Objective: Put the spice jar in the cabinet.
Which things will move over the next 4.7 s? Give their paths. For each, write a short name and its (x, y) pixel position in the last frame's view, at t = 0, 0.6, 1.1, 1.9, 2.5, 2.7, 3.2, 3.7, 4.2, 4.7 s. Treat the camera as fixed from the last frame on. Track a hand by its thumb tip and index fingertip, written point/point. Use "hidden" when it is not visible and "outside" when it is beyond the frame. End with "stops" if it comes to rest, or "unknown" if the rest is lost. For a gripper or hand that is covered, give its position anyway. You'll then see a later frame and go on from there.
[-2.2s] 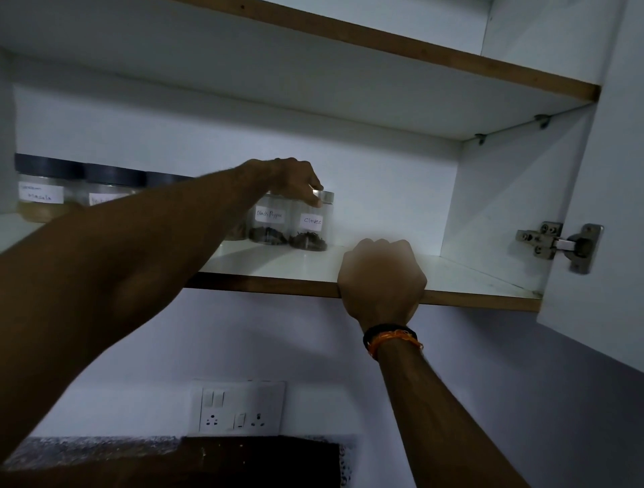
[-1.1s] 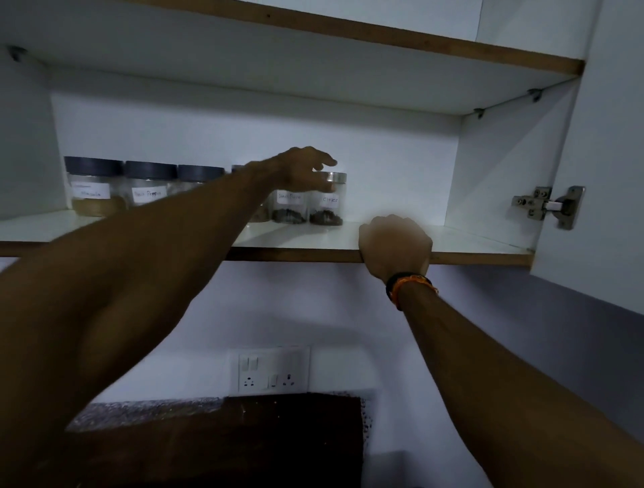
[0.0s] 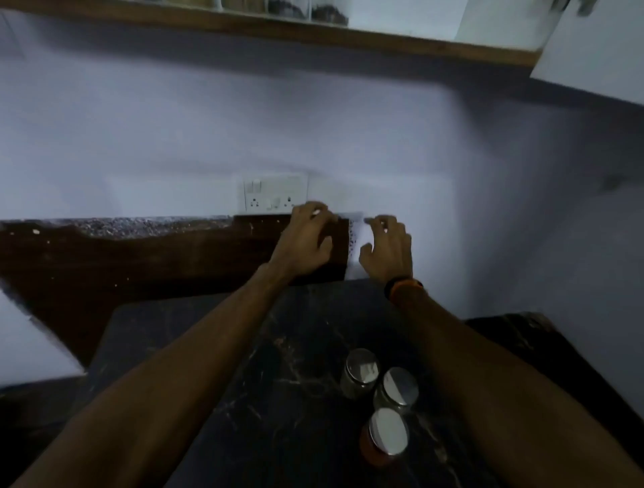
steel-lidded jar of red chilli powder: (383, 439) (383, 439) (387, 441) (352, 371) (345, 307) (352, 296) (352, 272) (364, 250) (375, 216) (385, 158)
left hand: (328, 241)/(331, 220) (370, 383)/(363, 358) (373, 393)/(369, 373) (323, 357)/(332, 366) (324, 315)/(330, 303) (343, 316)/(337, 294) (354, 298)/(331, 270) (366, 276)/(341, 248) (371, 197)/(364, 197) (393, 131)/(380, 128)
right hand: (371, 249)/(370, 223) (388, 396)/(390, 384) (367, 448)/(389, 405) (351, 378)/(356, 329) (357, 292)/(355, 263) (357, 268)/(349, 250) (361, 241)/(348, 227) (372, 218)/(357, 207) (386, 180)/(371, 165) (421, 95)/(386, 97)

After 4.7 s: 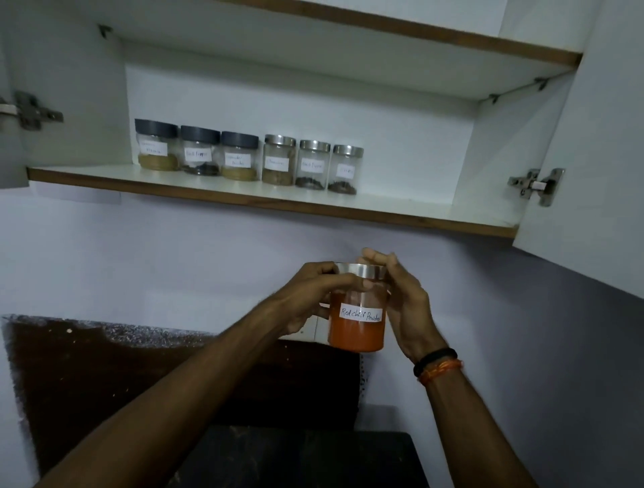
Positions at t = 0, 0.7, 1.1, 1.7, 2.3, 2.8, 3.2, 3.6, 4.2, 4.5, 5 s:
steel-lidded jar of red chilli powder: (358, 307) (383, 164) (382, 154) (386, 177) (381, 176) stops
left hand: (365, 285)/(361, 278) (398, 138)/(389, 137) (397, 134)/(387, 130) (399, 158)/(390, 161) (392, 159)/(399, 148) (383, 158)/(393, 148) (383, 158)/(392, 149) (389, 160)/(396, 133) (399, 200)/(398, 166) (392, 250)/(393, 219) (341, 431)/(344, 405)
right hand: (390, 258)/(366, 253) (413, 185)/(414, 197) (411, 192)/(411, 214) (413, 190)/(411, 211) (415, 192)/(413, 212) (412, 195)/(412, 212) (413, 194)/(413, 212) (413, 192)/(415, 212) (412, 200)/(411, 217) (396, 249)/(403, 214) (371, 436)/(366, 418)

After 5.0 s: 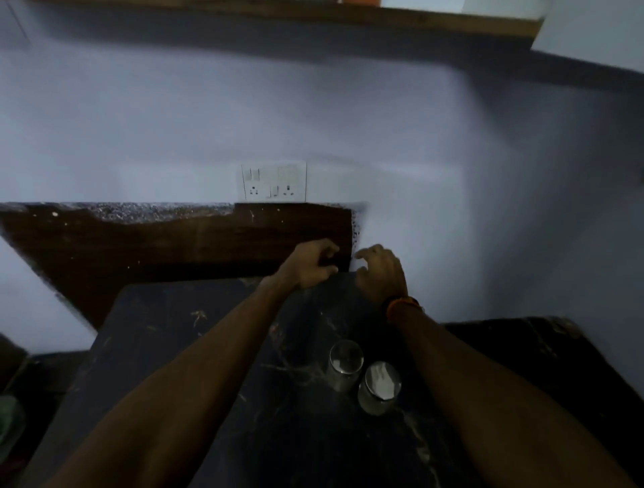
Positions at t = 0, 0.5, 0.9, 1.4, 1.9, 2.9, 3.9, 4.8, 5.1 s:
steel-lidded jar of cinnamon: (344, 365) (344, 365) (338, 367) (313, 350) (306, 319) (323, 284) (342, 196) (395, 7) outside
left hand: (334, 270)/(336, 250) (318, 352)/(320, 342) (304, 369)/(310, 361) (287, 338)/(300, 351) (290, 320)/(303, 317) (315, 316)/(307, 278) (337, 217)/(322, 167) outside outside
right hand: (362, 271)/(357, 259) (337, 357)/(350, 338) (325, 372)/(349, 341) (313, 352)/(318, 316) (319, 309)/(315, 281) (338, 258)/(328, 247) (358, 159)/(349, 155) outside outside

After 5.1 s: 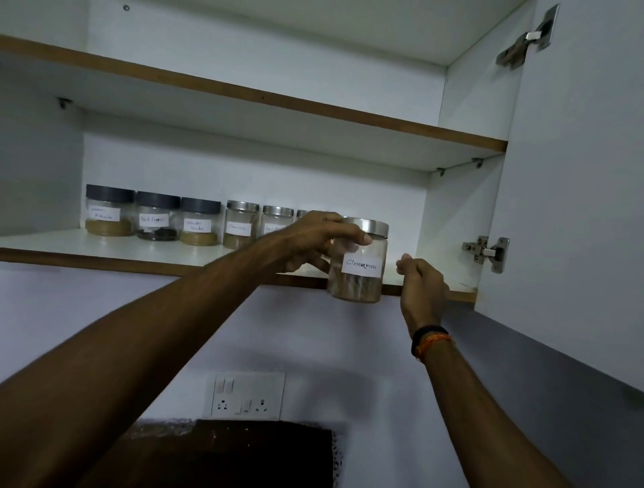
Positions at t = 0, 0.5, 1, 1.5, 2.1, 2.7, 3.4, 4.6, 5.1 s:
steel-lidded jar of cinnamon: (358, 261) (376, 226) (392, 243) (387, 243) (380, 242) (375, 244) stops
left hand: (365, 243)/(360, 239) (375, 214)/(369, 207) (395, 232)/(386, 224) (386, 230)/(385, 223) (376, 230)/(374, 223) (376, 224)/(378, 205) (384, 257)/(378, 234) outside outside
right hand: (407, 256)/(394, 268) (399, 275)/(393, 282) (398, 273)/(392, 280) (399, 272)/(393, 279) (399, 273)/(394, 278) (399, 273)/(395, 281) (400, 281)/(397, 277) outside outside

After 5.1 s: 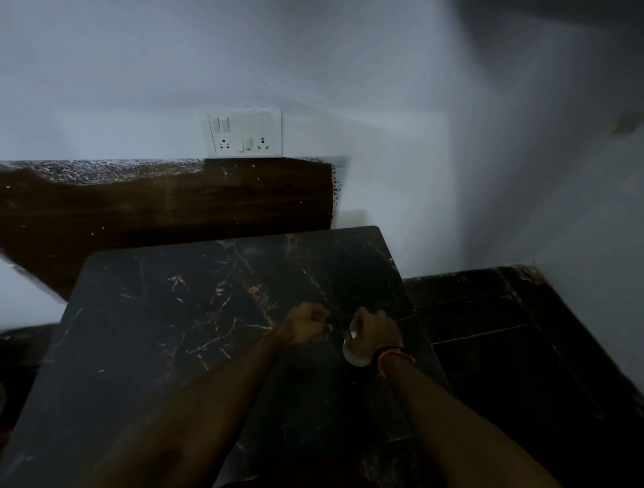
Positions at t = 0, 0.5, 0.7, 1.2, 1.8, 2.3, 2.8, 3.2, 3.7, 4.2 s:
steel-lidded jar of green fennel seeds: (356, 344) (335, 308) (338, 290) (346, 244) (366, 135) outside hidden hidden outside outside
left hand: (329, 328)/(329, 317) (317, 299)/(333, 309) (319, 291)/(334, 294) (334, 263)/(335, 248) (345, 172)/(349, 158) outside/(396, 15) outside outside outside outside
right hand: (345, 339)/(357, 321) (349, 312)/(332, 278) (349, 291)/(337, 251) (354, 223)/(352, 208) (380, 120)/(372, 104) outside outside outside outside outside

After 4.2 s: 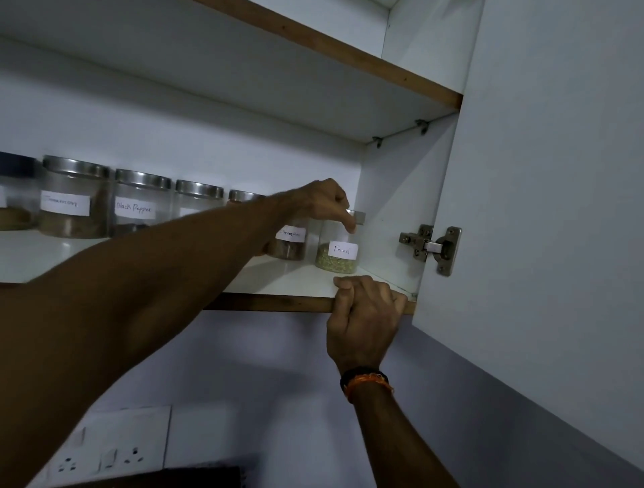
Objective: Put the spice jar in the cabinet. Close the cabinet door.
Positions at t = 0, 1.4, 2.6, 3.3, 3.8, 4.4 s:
steel-lidded jar of green fennel seeds: (340, 242) (332, 231) stops
left hand: (354, 229)/(344, 217) (313, 219)/(319, 186) outside unknown
right hand: (351, 280)/(340, 283) (354, 282)/(343, 289) outside/(11, 256) unknown

